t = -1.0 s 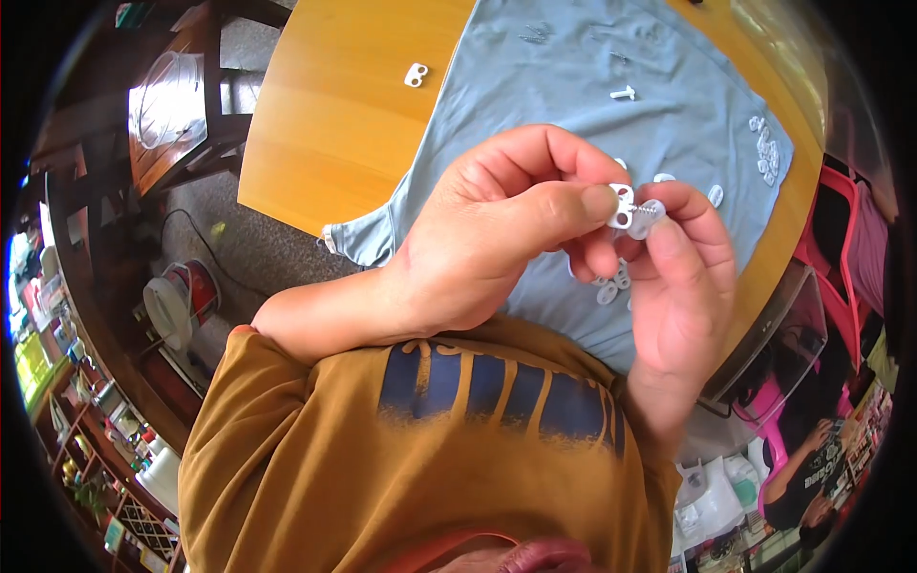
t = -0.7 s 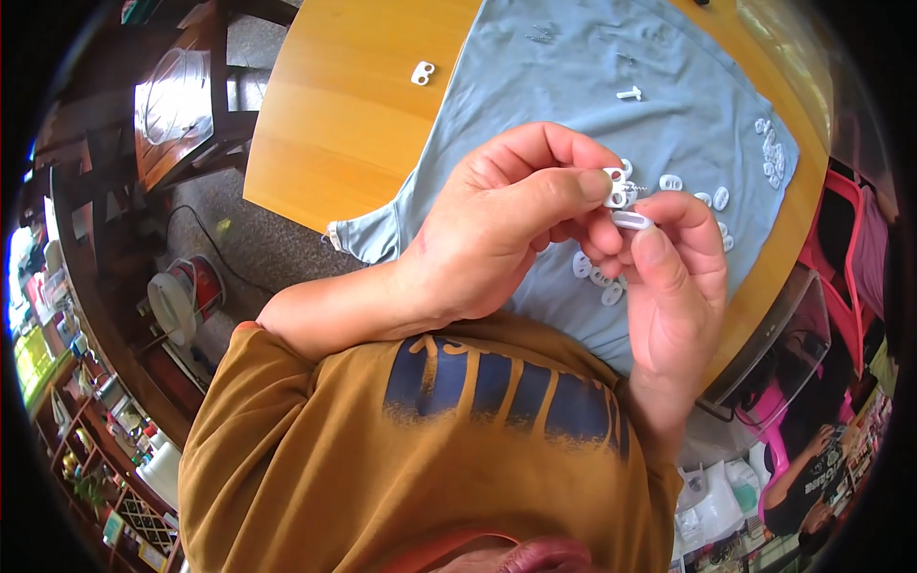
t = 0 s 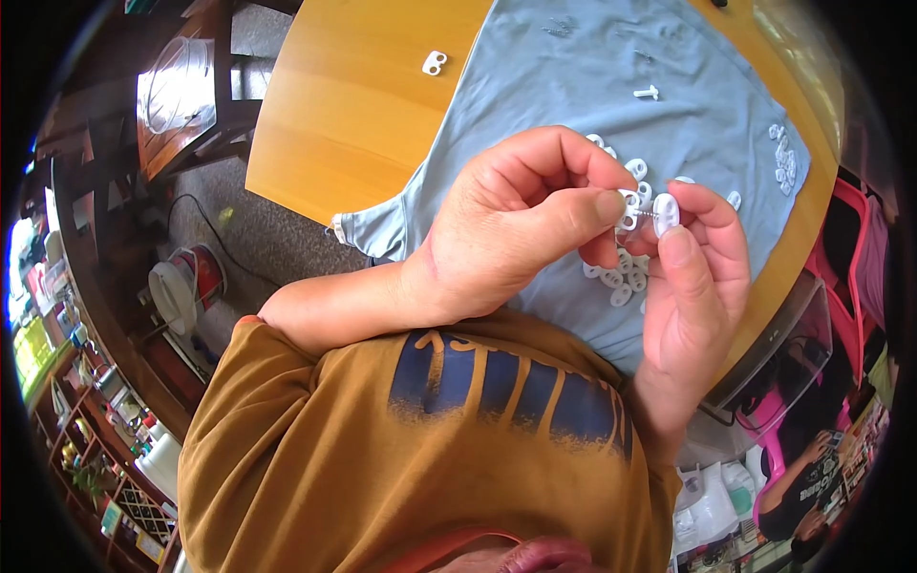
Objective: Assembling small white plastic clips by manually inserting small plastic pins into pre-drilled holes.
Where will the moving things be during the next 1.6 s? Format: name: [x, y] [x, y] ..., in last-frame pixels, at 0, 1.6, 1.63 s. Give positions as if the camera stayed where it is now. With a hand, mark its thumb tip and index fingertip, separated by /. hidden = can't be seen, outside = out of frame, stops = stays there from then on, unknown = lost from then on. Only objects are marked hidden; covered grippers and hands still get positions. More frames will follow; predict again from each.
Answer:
right hand: [677, 227]/[672, 183] [652, 228]/[673, 191] [652, 228]/[672, 190]

